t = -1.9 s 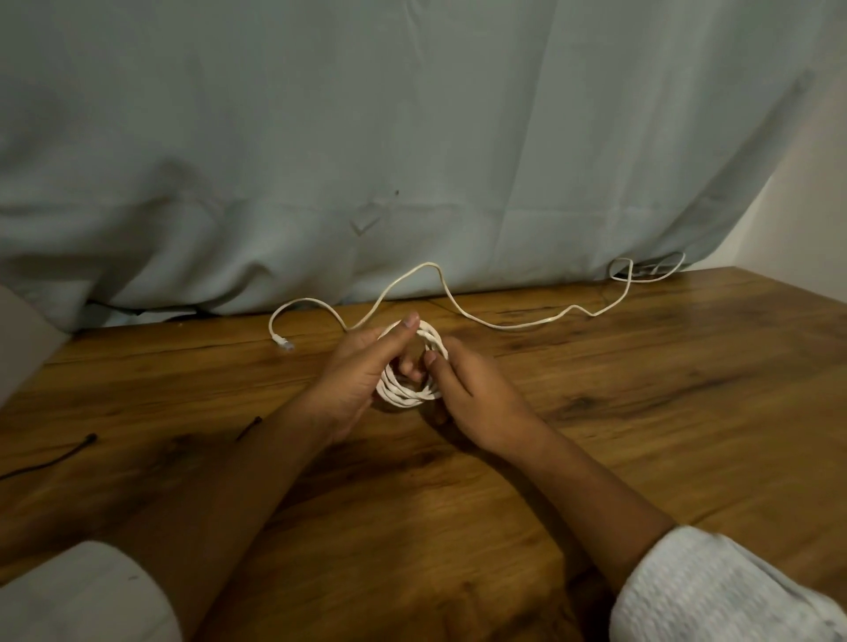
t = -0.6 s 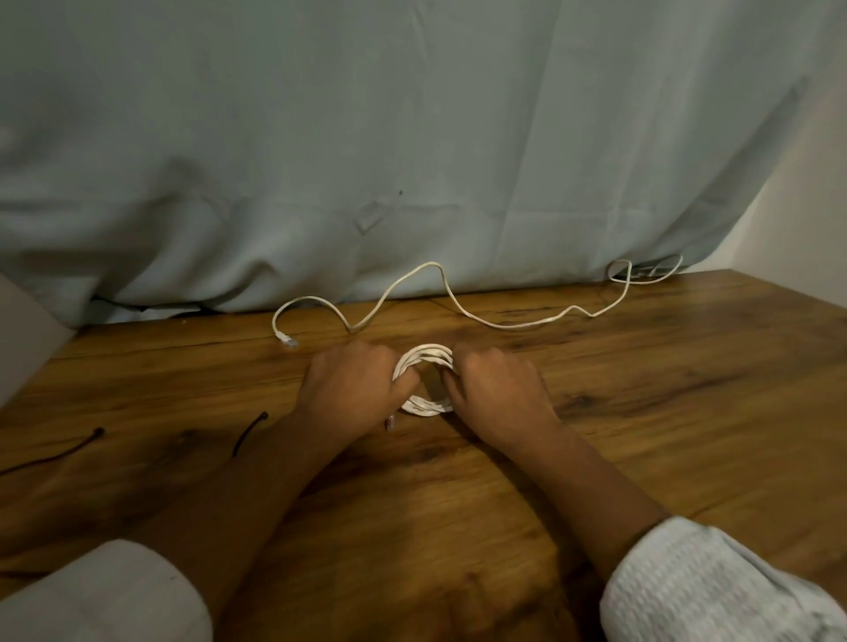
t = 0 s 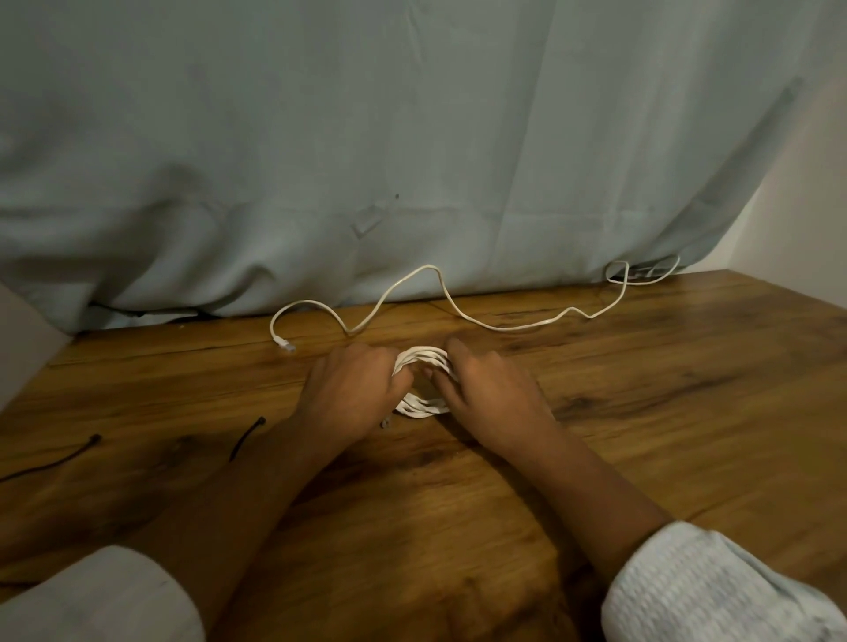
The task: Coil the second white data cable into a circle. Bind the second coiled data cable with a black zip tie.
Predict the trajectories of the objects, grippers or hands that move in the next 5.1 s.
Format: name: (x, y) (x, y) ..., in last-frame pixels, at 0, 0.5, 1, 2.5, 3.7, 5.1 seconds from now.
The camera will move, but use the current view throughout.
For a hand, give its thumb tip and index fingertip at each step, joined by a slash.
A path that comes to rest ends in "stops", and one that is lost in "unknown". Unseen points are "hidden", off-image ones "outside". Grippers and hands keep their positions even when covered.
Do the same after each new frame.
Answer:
coiled white data cable: (422, 381) (420, 384) (418, 376) (422, 355) (377, 349) (271, 368)
black zip tie: (244, 438) (244, 438) (244, 438) (244, 438) (244, 438) (329, 443)
left hand: (410, 355)/(394, 378) (402, 362)/(396, 385) (424, 360)/(401, 381) (411, 343)/(411, 343) (379, 321)/(385, 353) (251, 326)/(261, 363)
right hand: (427, 368)/(442, 366) (428, 376)/(417, 393) (436, 368)/(442, 392) (440, 351)/(450, 349) (391, 337)/(382, 355) (371, 447)/(363, 451)

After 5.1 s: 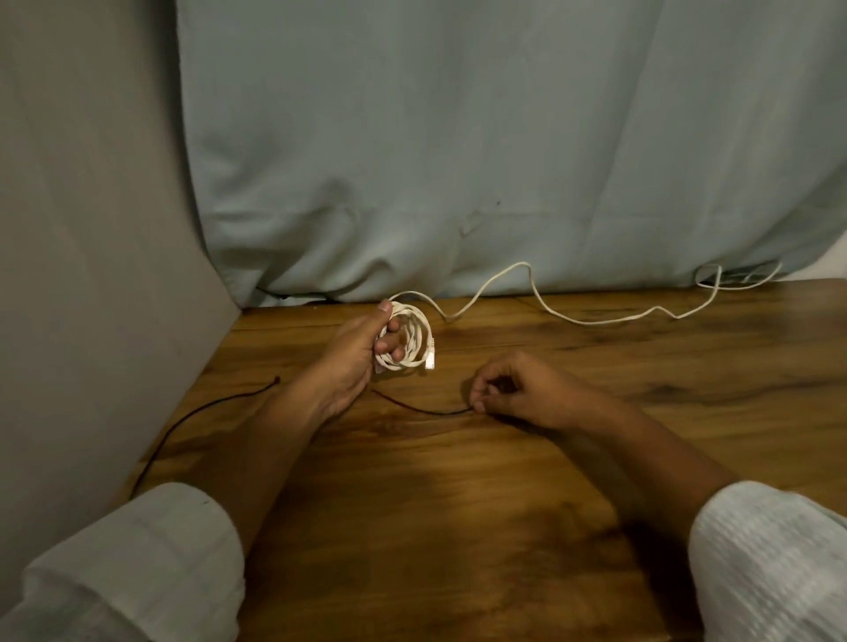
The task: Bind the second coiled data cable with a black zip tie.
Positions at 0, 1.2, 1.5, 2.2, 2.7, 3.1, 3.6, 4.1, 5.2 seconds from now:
coiled white data cable: (404, 336) (499, 316) (531, 324) (542, 321) (544, 319) (508, 327) (509, 331) (511, 337) (533, 345)
black zip tie: (426, 412) (527, 347) (550, 353) (527, 370) (517, 368) (530, 318) (556, 319) (558, 350) (550, 391)
left hand: (390, 303)/(398, 331) (480, 288)/(495, 312) (513, 291)/(535, 322) (523, 312)/(538, 330) (527, 301)/(534, 313) (499, 304)/(504, 315) (509, 317)/(510, 325) (520, 319)/(518, 326) (547, 331)/(540, 335)
right hand: (477, 405)/(472, 407) (540, 338)/(536, 344) (541, 335)/(531, 346) (537, 327)/(536, 324) (531, 328)/(529, 322) (583, 299)/(567, 291) (623, 277)/(619, 271) (610, 290)/(607, 284) (568, 320)/(566, 313)

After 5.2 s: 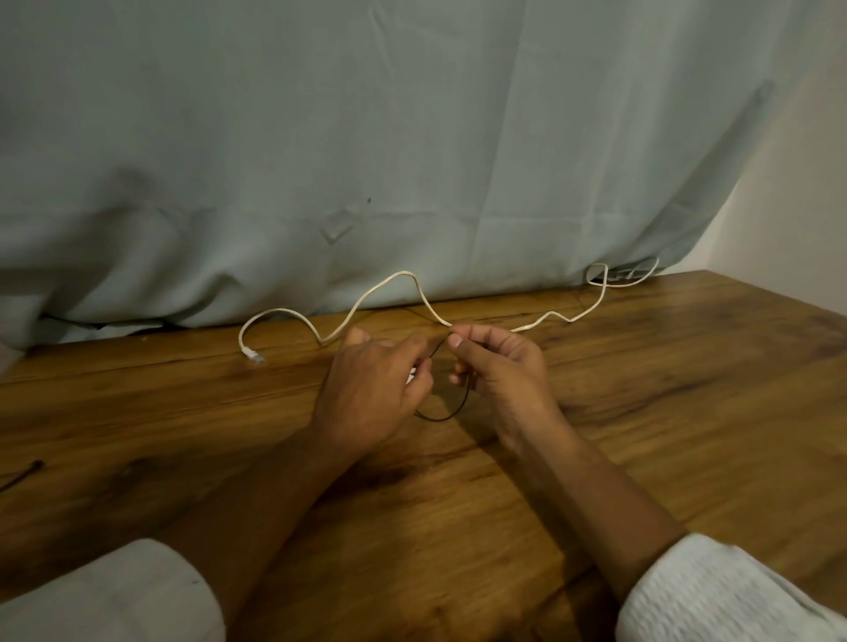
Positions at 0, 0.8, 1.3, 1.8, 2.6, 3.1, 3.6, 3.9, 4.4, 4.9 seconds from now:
coiled white data cable: (412, 376) (416, 381) (436, 388) (429, 387) (427, 388) (430, 392) (446, 393) (430, 390) (463, 401) (464, 418)
black zip tie: (445, 418) (444, 432) (432, 437) (426, 432) (437, 376) (487, 303) (510, 302) (494, 299) (531, 306) (527, 302)
left hand: (426, 358)/(420, 362) (434, 360)/(428, 368) (438, 357)/(433, 370) (439, 349)/(440, 353) (436, 352)/(439, 361) (443, 349)/(446, 356) (455, 343)/(466, 359) (437, 335)/(449, 350) (491, 366)/(486, 363) (475, 361)/(476, 381)
right hand: (451, 343)/(448, 334) (443, 353)/(443, 351) (447, 351)/(453, 346) (452, 346)/(459, 340) (446, 353)/(441, 337) (471, 324)/(474, 322) (502, 309)/(499, 311) (483, 308)/(481, 312) (520, 314)/(522, 314) (511, 313)/(514, 317)

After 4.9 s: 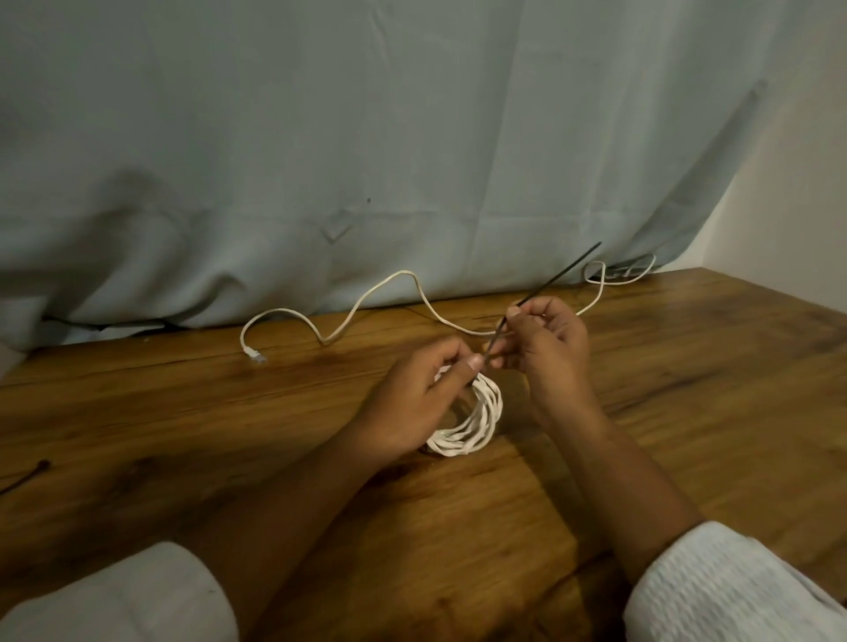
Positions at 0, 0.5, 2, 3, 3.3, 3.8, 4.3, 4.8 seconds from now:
coiled white data cable: (464, 414) (478, 411) (439, 391) (440, 383) (437, 388) (427, 388) (444, 392) (445, 392)
black zip tie: (525, 299) (533, 321) (449, 358) (439, 354) (437, 358) (427, 364) (472, 309) (474, 308)
left hand: (475, 358)/(476, 378) (494, 389)/(508, 358) (446, 361)/(454, 349) (431, 346)/(445, 349) (428, 346)/(443, 352) (422, 353)/(436, 357) (442, 354)/(449, 360) (451, 367)/(451, 332)
right hand: (510, 310)/(513, 314) (508, 343)/(512, 336) (444, 383)/(434, 375) (436, 364)/(446, 345) (445, 356)/(442, 350) (434, 359)/(433, 362) (453, 342)/(462, 354) (456, 334)/(453, 360)

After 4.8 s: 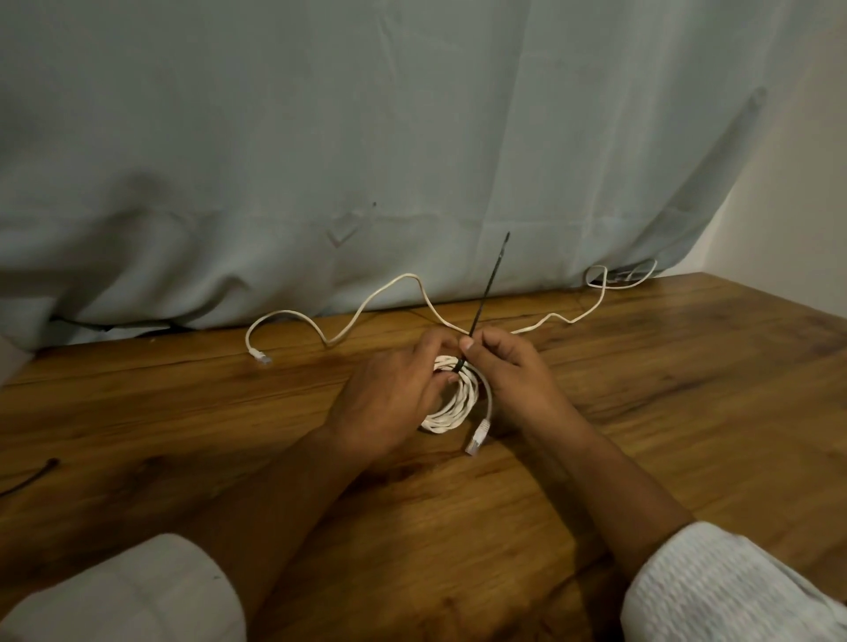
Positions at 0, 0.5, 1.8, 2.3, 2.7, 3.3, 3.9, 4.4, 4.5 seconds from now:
black zip tie: (479, 311) (460, 368) (453, 405) (444, 403) (451, 401) (457, 378) (482, 346) (478, 336) (478, 337)
left hand: (456, 369)/(456, 335) (456, 374)/(463, 360) (443, 364)/(451, 369) (426, 356)/(435, 361) (427, 356)/(434, 360) (429, 359)/(436, 360) (471, 373)/(468, 361) (455, 356)/(457, 350) (453, 354)/(455, 350)
right hand: (461, 337)/(458, 362) (456, 355)/(452, 359) (457, 358)/(455, 353) (460, 401)/(433, 399) (455, 419)/(434, 404) (461, 389)/(450, 379) (483, 340)/(476, 343) (478, 335)/(475, 335) (475, 335)/(475, 336)

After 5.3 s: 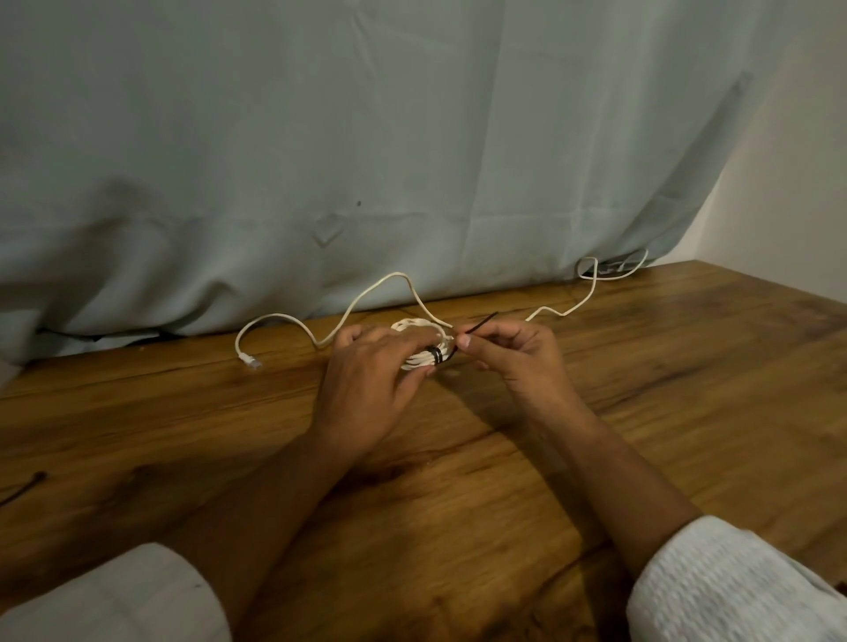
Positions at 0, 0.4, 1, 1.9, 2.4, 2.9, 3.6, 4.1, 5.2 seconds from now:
coiled white data cable: (422, 345) (420, 366) (439, 372) (446, 378) (442, 378) (449, 381) (456, 385) (430, 367) (429, 369)
black zip tie: (454, 347) (449, 366) (455, 368) (457, 371) (459, 376) (462, 378) (463, 388) (426, 350) (426, 347)
left hand: (430, 367)/(437, 332) (435, 386)/(438, 358) (440, 386)/(451, 363) (444, 391)/(449, 384) (450, 400)/(456, 378) (457, 399)/(460, 382) (456, 390)/(467, 376) (417, 350)/(429, 361) (418, 345)/(429, 356)
right hand: (464, 343)/(458, 332) (454, 364)/(450, 363) (454, 357)/(453, 357) (457, 357)/(454, 355) (456, 358)/(454, 352) (455, 358)/(455, 355) (461, 363)/(466, 365) (454, 353)/(459, 368) (453, 344)/(452, 353)

